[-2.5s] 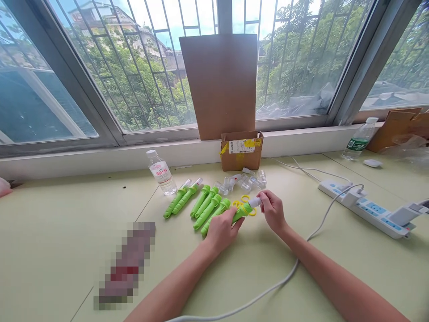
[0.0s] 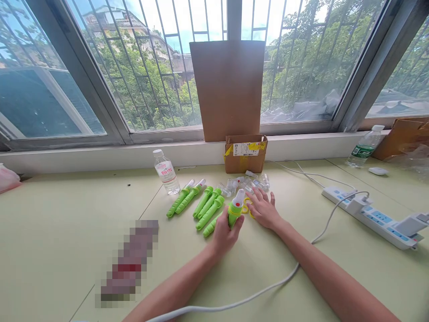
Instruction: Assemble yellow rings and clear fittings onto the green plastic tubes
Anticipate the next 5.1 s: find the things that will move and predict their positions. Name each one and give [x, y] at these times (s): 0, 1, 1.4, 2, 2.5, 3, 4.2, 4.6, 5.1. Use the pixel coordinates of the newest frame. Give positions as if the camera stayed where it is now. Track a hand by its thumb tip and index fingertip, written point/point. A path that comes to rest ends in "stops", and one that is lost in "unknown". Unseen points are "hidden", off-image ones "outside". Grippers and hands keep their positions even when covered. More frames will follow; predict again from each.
white insert with red dot: [240, 198] [241, 197] [241, 196] [255, 203] [254, 205] [257, 206] stops
clear plastic cap: hidden hidden [259, 188] [268, 197] [257, 204] [259, 205] stops
right hand: [249, 203]/[246, 194] [249, 203]/[248, 196] [253, 199]/[251, 190] [277, 194]/[277, 191] [257, 204]/[255, 194] [253, 203]/[254, 201] [255, 202]/[254, 206] [255, 204]/[252, 200] [254, 203]/[254, 203]

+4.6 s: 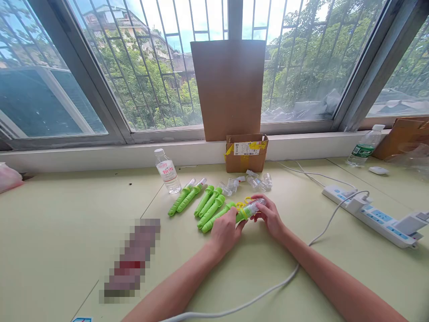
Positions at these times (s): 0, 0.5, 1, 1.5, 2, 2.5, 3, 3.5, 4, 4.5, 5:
green plastic tube: [237, 218] [238, 218] [238, 218] [238, 221] [237, 223] [234, 236] [239, 227] [237, 226] [238, 227] [238, 230] [238, 221]
clear plastic cap: [257, 206] [259, 206] [259, 207] [258, 211] [255, 214] [257, 220] [257, 217] [256, 219] [258, 218] [259, 221] [258, 214]
left hand: [245, 220]/[239, 217] [248, 222]/[242, 214] [244, 217]/[245, 221] [246, 225]/[242, 219] [246, 226]/[240, 219] [250, 227]/[244, 246] [250, 227]/[239, 235] [251, 228]/[241, 237] [244, 217]/[250, 222] [253, 237]/[245, 242] [245, 225]/[240, 224]
right hand: [256, 203]/[253, 199] [255, 202]/[255, 202] [254, 203]/[254, 204] [252, 203]/[254, 208] [256, 205]/[256, 213] [261, 208]/[263, 217] [260, 203]/[266, 215] [260, 206]/[267, 219] [262, 205]/[268, 218] [263, 209]/[268, 221] [260, 200]/[265, 212]

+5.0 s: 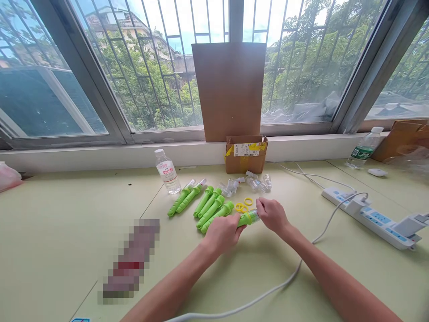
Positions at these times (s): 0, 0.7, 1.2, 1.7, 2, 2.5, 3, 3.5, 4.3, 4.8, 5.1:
green plastic tube: [237, 222] [231, 221] [232, 228] [238, 224] [234, 236] [236, 224] [235, 238] [236, 224] [238, 231] [237, 227] [237, 227]
clear plastic cap: [257, 215] [249, 219] [251, 219] [257, 223] [254, 222] [253, 221] [255, 222] hidden hidden hidden hidden
left hand: [244, 227]/[239, 225] [234, 225]/[231, 226] [233, 233]/[230, 238] [228, 225]/[232, 226] [246, 249]/[235, 253] [230, 228]/[231, 229] [249, 250]/[238, 251] [233, 226]/[233, 226] [240, 240]/[237, 243] [235, 231]/[235, 233] [235, 231]/[235, 231]
right hand: [259, 202]/[264, 213] [247, 220]/[246, 215] [255, 211]/[252, 216] [259, 222]/[257, 222] [252, 211]/[252, 215] [260, 220]/[256, 220] [253, 210]/[252, 216] [260, 216]/[256, 217] [254, 209]/[257, 215] [261, 214]/[256, 217] [264, 219]/[256, 218]

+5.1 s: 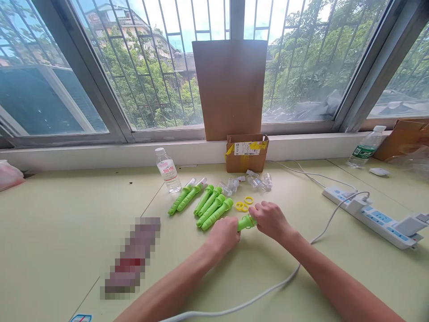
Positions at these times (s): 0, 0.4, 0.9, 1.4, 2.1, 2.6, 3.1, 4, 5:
green plastic tube: [237, 225] [238, 226] [242, 214] [236, 207] [196, 196] [195, 196] [196, 198] [197, 198] [194, 200]
white insert with red dot: hidden hidden hidden [256, 204] [209, 180] [207, 180] [206, 182] stops
clear plastic cap: hidden hidden [262, 210] [257, 204] [210, 179] [208, 179] [207, 181] stops
left hand: [235, 230]/[235, 230] [235, 231]/[236, 230] [242, 219]/[243, 212] [234, 214]/[235, 207] [202, 194]/[199, 192] [200, 194]/[196, 192] [197, 197]/[196, 196] [204, 196]/[200, 196] [205, 197]/[203, 198]
right hand: [264, 218]/[256, 217] [266, 220]/[259, 220] [264, 205]/[260, 208] [257, 203]/[258, 185] [268, 191]/[255, 192] [267, 192]/[254, 192] stops

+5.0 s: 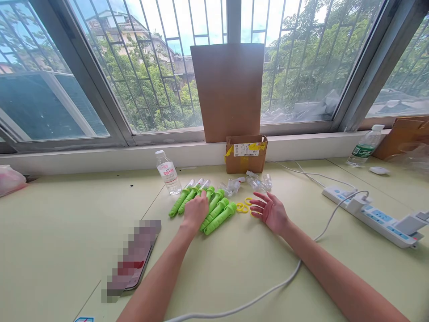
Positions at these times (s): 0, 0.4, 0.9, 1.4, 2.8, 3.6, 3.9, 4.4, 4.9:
green plastic tube: [206, 199] [208, 201] [219, 199] [225, 196] [225, 197] [240, 208] [240, 209] [242, 211] [241, 217]
white insert with red dot: hidden hidden hidden hidden [251, 192] [260, 197] [259, 198] [259, 200] [259, 207]
left hand: [206, 199]/[204, 199] [211, 202]/[205, 205] [222, 200]/[214, 199] [225, 203]/[220, 200] [226, 204]/[222, 201] [237, 214]/[235, 209] [237, 216]/[236, 211] [238, 218]/[236, 214] [240, 223]/[238, 220]
right hand: [265, 194]/[255, 194] [264, 194]/[254, 194] [256, 196]/[249, 196] [245, 188]/[242, 186] [248, 192]/[249, 190] [264, 193]/[263, 190] [262, 194]/[261, 192] [259, 197]/[257, 198] [260, 202]/[258, 205]

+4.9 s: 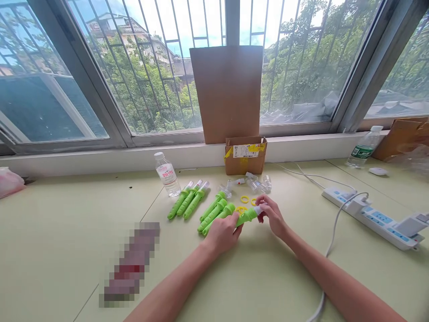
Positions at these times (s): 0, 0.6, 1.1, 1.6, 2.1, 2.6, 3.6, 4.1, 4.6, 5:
white insert with red dot: [259, 209] [258, 207] [265, 199] [261, 198] [259, 194] [259, 194] hidden hidden hidden hidden
left hand: [240, 225]/[238, 222] [239, 222]/[237, 220] [238, 219]/[236, 217] [239, 221]/[237, 217] [240, 221]/[238, 217] [240, 221]/[237, 217] [239, 221]/[236, 216] [239, 221]/[236, 217] [240, 222]/[239, 211] [241, 222]/[241, 212]
right hand: [260, 204]/[258, 207] [258, 198]/[260, 204] [263, 200]/[265, 198] [263, 202]/[263, 205] [258, 206]/[256, 206] [259, 202]/[259, 204] [254, 204]/[254, 204] [255, 205]/[254, 207] [251, 209]/[255, 210] [250, 210]/[255, 210]

